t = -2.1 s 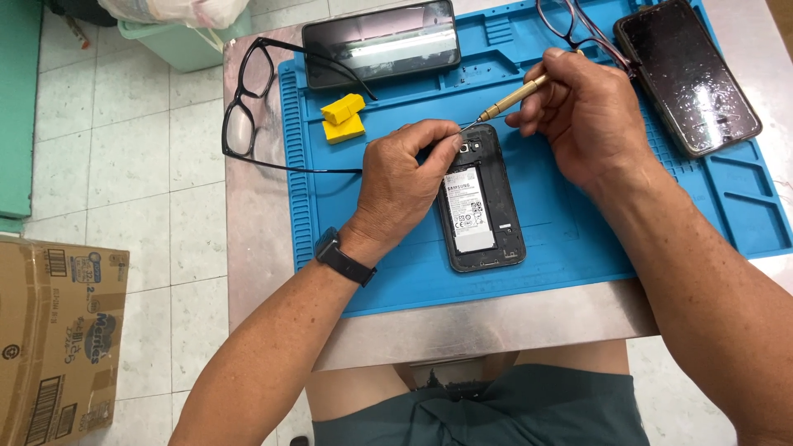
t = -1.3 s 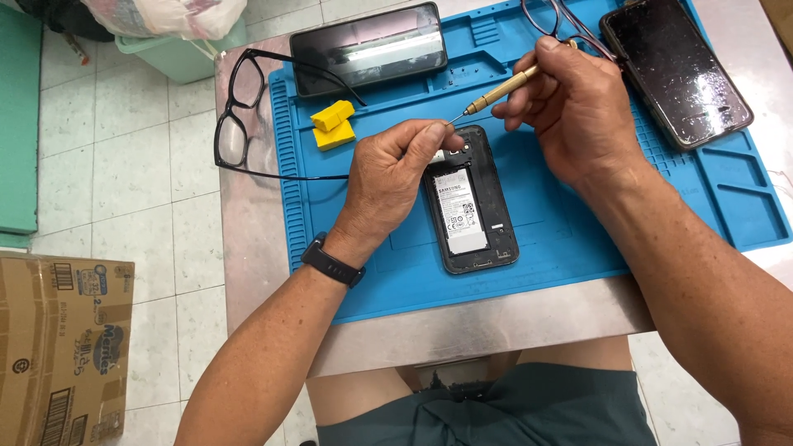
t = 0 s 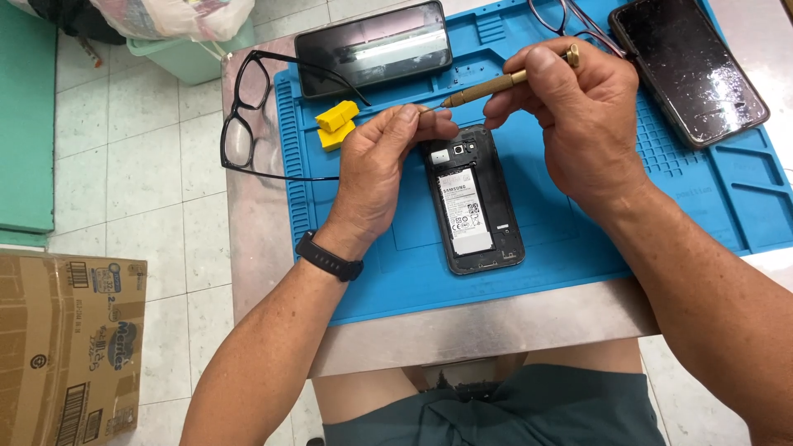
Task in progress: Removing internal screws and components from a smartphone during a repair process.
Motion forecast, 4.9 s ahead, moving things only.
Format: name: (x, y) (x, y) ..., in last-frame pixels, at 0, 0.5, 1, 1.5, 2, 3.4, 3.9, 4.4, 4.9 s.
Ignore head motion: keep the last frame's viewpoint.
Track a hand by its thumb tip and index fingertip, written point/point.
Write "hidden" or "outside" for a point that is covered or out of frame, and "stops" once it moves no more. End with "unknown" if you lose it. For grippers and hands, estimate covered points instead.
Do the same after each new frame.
gold precision screwdriver: (508, 82) (506, 82) (499, 96) (493, 95) (493, 98) (538, 90) (522, 90) (518, 92) (508, 92)
left hand: (412, 111)/(436, 115) (413, 110)/(438, 113) (405, 108)/(429, 112) (407, 109)/(435, 114) (405, 109)/(429, 111) (434, 135)/(443, 124) (446, 147)/(451, 132) (449, 149)/(452, 137) (450, 148)/(454, 140)
right hand: (533, 52)/(510, 70) (529, 54)/(508, 71) (509, 72)/(503, 80) (505, 76)/(499, 81) (500, 83)/(498, 84) (519, 74)/(529, 86) (497, 80)/(514, 90) (492, 82)/(510, 94) (478, 95)/(494, 98)

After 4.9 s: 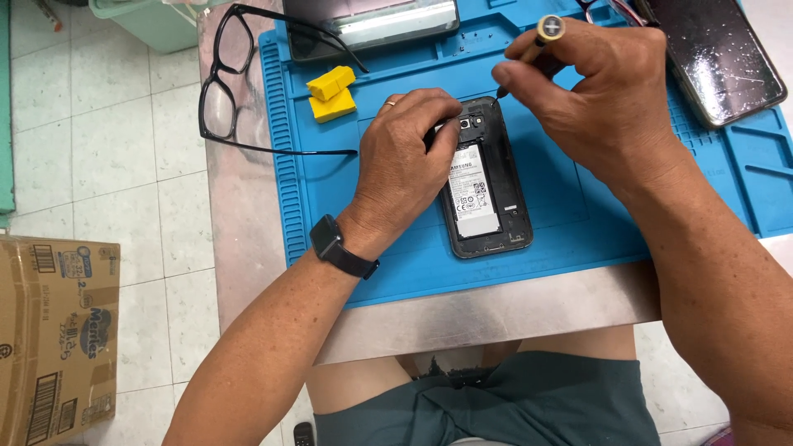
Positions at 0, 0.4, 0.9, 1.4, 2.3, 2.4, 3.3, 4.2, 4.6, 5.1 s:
gold precision screwdriver: (527, 57) (517, 42) (522, 34) (514, 33) (512, 39) (518, 40) (519, 39) outside (558, 2) (555, 3)
left hand: (458, 121)/(462, 112) (458, 121)/(462, 114) (459, 121)/(464, 115) (460, 125)/(471, 108) (461, 125)/(470, 107) (461, 124)/(470, 107) (459, 124)/(471, 108) (463, 128)/(440, 110) (461, 127)/(432, 110) (441, 119)/(424, 119)
right hand: (494, 61)/(511, 64) (488, 56)/(516, 60) (486, 44)/(505, 52) (487, 54)/(494, 55) (482, 62)/(501, 44) (485, 64)/(495, 38) (475, 58)/(499, 70) outside outside/(520, 10) outside/(519, 8)

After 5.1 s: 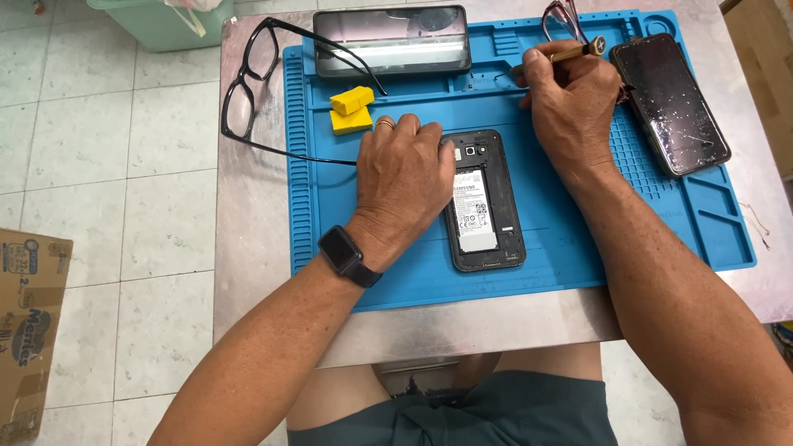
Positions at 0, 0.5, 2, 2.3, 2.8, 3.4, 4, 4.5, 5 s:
gold precision screwdriver: (556, 58) (565, 56) (500, 92) (500, 92) (503, 93) (502, 95) (502, 99) (489, 106) (455, 88)
left hand: (449, 143)/(433, 142) (417, 144)/(423, 152) (412, 141)/(428, 144) (412, 142)/(428, 144) (416, 143)/(430, 142) (423, 141)/(435, 135) (431, 143)/(441, 142) (419, 145)/(435, 135) (400, 128)/(420, 104)
right hand: (532, 50)/(525, 59) (543, 45)/(534, 62) (473, 98)/(477, 105) (472, 100)/(477, 108) (474, 101)/(479, 107) (475, 106)/(477, 112) (479, 113)/(479, 114) (461, 119)/(466, 115) (425, 97)/(468, 112)

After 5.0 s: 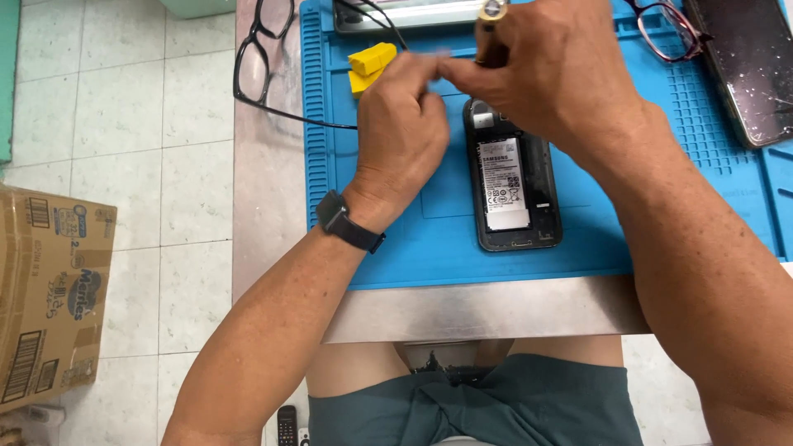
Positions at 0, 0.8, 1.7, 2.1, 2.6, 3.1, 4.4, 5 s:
gold precision screwdriver: (487, 43) (487, 55) (466, 52) (474, 51) (476, 52) (614, 26) outside outside
left hand: (423, 92)/(446, 63) (507, 48)/(507, 30) (458, 52)/(495, 32) (477, 53)/(508, 20) (439, 84)/(467, 44) (461, 126)/(492, 48) (460, 120)/(488, 73) (458, 115)/(488, 80)
right hand: (452, 55)/(501, 72) (469, 53)/(528, 70) (495, 60)/(471, 59) (468, 83)/(461, 84) (462, 85)/(482, 89) (624, 10)/(626, 16) outside outside

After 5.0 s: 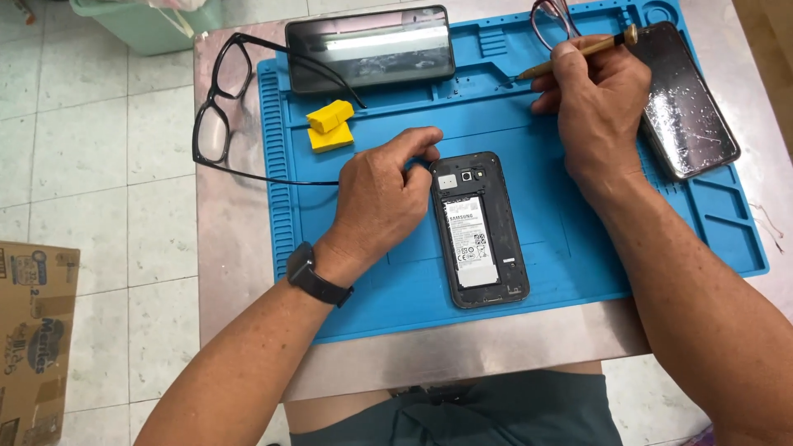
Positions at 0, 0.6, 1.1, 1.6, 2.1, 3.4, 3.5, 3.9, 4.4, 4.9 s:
gold precision screwdriver: (574, 55) (574, 58) (604, 167) (639, 288) (620, 315) (615, 317) (613, 318) (610, 323) (578, 286) (542, 267)
left hand: (413, 168)/(439, 134) (415, 168)/(441, 136) (420, 167)/(443, 141) (421, 166)/(434, 165) (424, 166)/(437, 165) (426, 169)/(439, 166) (427, 169)/(439, 165) (425, 169)/(439, 164) (427, 172)/(440, 165) (482, 212)/(468, 189)

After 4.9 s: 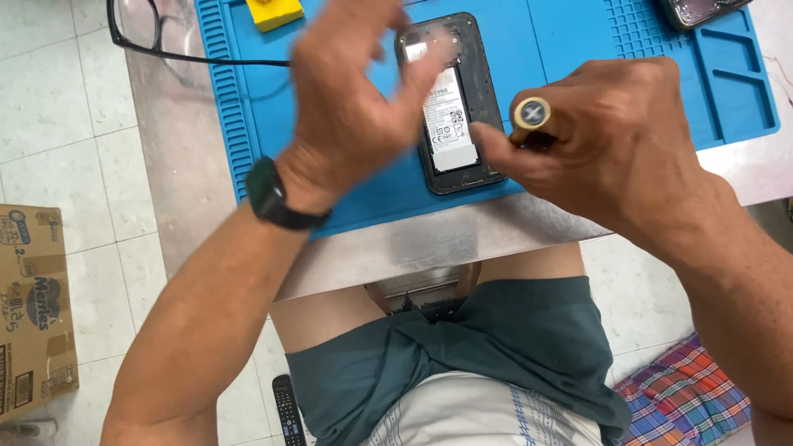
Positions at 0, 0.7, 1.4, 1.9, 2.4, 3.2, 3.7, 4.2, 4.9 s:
gold precision screwdriver: (523, 130) (559, 133) hidden hidden hidden hidden hidden (529, 136) (562, 107)
left hand: (444, 48)/(425, 19) (599, 131)/(605, 109) (592, 130)/(649, 71) (582, 110)/(653, 60) (586, 129)/(644, 71) (571, 122)/(630, 71) (571, 128)/(624, 70) (580, 168)/(615, 51) (408, 65)/(399, 10)
right hand: (477, 119)/(569, 154) (554, 140)/(569, 160) (517, 151)/(529, 134) (534, 123)/(572, 157) (533, 126)/(566, 159) (525, 128)/(556, 149) (517, 126)/(540, 145) (496, 145)/(531, 143) (515, 111)/(532, 107)

